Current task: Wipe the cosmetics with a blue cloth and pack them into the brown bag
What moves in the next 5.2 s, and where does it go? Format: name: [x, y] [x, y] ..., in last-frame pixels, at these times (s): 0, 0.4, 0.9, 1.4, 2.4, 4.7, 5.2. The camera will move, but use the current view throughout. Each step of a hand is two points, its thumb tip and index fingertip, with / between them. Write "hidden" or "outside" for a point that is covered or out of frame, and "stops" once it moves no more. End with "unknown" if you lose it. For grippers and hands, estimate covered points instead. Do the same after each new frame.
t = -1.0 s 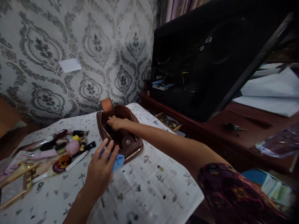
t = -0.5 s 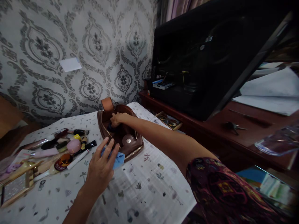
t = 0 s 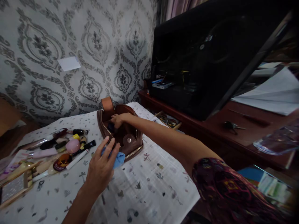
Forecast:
blue cloth: [119, 159] [119, 159] [119, 159] [119, 159] [119, 159] [120, 159] [88, 158]
dark blue jar: [111, 126] [114, 130] [118, 135] [122, 141] stops
right hand: [114, 130]/[109, 124] [111, 129]/[106, 125] [113, 131]/[107, 124] [118, 126]/[112, 119] [112, 124]/[115, 119] [122, 141]/[121, 139] [118, 132]/[116, 133]

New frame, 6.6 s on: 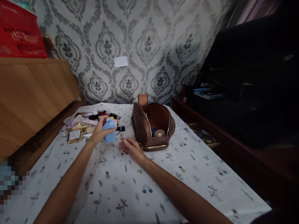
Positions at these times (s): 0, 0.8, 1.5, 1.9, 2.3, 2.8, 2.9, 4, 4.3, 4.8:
blue cloth: [110, 131] [117, 152] [118, 154] [119, 155] [118, 160] [116, 161] [118, 165] [141, 136] [147, 136] [145, 137]
pink jar: [114, 123] [121, 143] [120, 148] [124, 142] [123, 145] [119, 149] [120, 148] [153, 115] [152, 122] [149, 120]
left hand: [114, 128]/[110, 119] [119, 144]/[118, 140] unknown
right hand: [124, 141]/[121, 139] [121, 149]/[121, 140] [119, 156]/[121, 142] [125, 146]/[123, 141] [121, 150]/[127, 140] [119, 154]/[122, 142] [119, 155]/[123, 140] [149, 121]/[152, 113] [148, 126]/[149, 118] [147, 123]/[149, 120]

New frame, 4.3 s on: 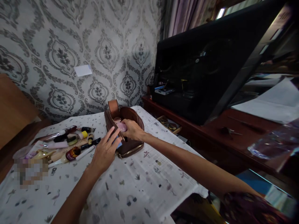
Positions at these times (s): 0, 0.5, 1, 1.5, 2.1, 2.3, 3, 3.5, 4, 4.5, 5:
blue cloth: [119, 144] [117, 145] [118, 144] [118, 145] [119, 145] [117, 145] [73, 139] [64, 142] [45, 155] [24, 170] [22, 159]
clear powder jar with rose-gold band: [22, 154] [22, 154] [22, 154] [22, 154] [22, 154] [22, 154] [22, 154] [22, 154] [22, 154] [25, 151] [28, 151]
left hand: [112, 144]/[121, 139] [111, 145]/[120, 136] [111, 145]/[121, 136] [111, 146]/[121, 136] [111, 146]/[121, 136] [111, 146]/[121, 135] [72, 141]/[72, 135] [62, 144]/[63, 140] [71, 155]/[79, 144] [32, 153]/[25, 145] [29, 157]/[26, 149]
right hand: [120, 133]/[119, 124] [120, 129]/[122, 125] [118, 126]/[120, 124] [117, 128]/[119, 125] [128, 137]/[127, 138] [125, 135]/[125, 136] [123, 138]/[120, 137] [106, 173]/[95, 177] [93, 183]/[86, 189] [94, 179]/[89, 184] [94, 178]/[90, 183]

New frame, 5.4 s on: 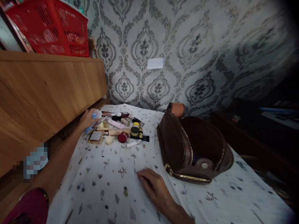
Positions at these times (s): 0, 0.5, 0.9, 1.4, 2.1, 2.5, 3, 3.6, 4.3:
blue cloth: [93, 119] [128, 165] [132, 160] [135, 154] [125, 160] [131, 173] [129, 169] [139, 166] [135, 171]
clear powder jar with rose-gold band: [97, 114] [137, 164] [139, 167] [138, 166] [136, 170] [139, 173] [135, 180] [146, 169] [144, 167]
left hand: [100, 119]/[95, 111] [134, 170]/[136, 150] [134, 159]/[136, 157] [138, 155]/[139, 153] [128, 143]/[131, 145] [138, 153]/[140, 154] [135, 151]/[136, 153] [149, 184]/[145, 150] [148, 183]/[144, 154]
right hand: [141, 176]/[135, 176] [139, 177]/[140, 160] [139, 176]/[142, 156] [139, 178]/[145, 154] [130, 178]/[135, 160] [133, 178]/[138, 159] [131, 190]/[133, 161] [146, 169]/[143, 161] [144, 175]/[146, 153]

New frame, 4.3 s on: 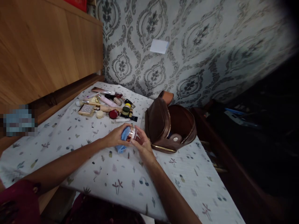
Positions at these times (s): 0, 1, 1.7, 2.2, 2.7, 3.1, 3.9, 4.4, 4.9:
blue cloth: [123, 138] [125, 139] [126, 141] [126, 137] [120, 138] [121, 136] [164, 125] [160, 121] hidden
clear powder jar with rose-gold band: [132, 134] [133, 138] [137, 134] [134, 135] [130, 139] [134, 142] [193, 125] [217, 114] [212, 114]
left hand: [132, 146]/[132, 127] [133, 151]/[136, 128] [133, 137]/[136, 128] [131, 133]/[132, 127] [130, 126]/[128, 129] [130, 126]/[127, 127] [167, 120]/[175, 119] [179, 122]/[177, 121] [174, 131]/[177, 131]
right hand: [131, 139]/[135, 125] [138, 132]/[131, 131] [139, 132]/[138, 126] [143, 133]/[137, 134] [143, 135]/[130, 135] [140, 153]/[131, 134] [200, 128]/[189, 118] [225, 115]/[217, 110] [215, 114]/[213, 108]

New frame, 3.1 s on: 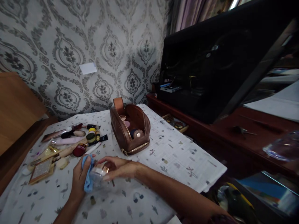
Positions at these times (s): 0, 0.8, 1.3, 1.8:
blue cloth: [88, 174] [117, 136] [117, 131] hidden
clear powder jar with rose-gold band: [100, 172] [131, 124] [139, 106] [140, 105]
left hand: [91, 157]/[93, 157] [116, 130]/[123, 124] [130, 123]/[130, 122] [133, 130]/[137, 128]
right hand: [105, 182]/[97, 165] [133, 125]/[128, 119] [140, 106]/[139, 102] [139, 106]/[140, 100]

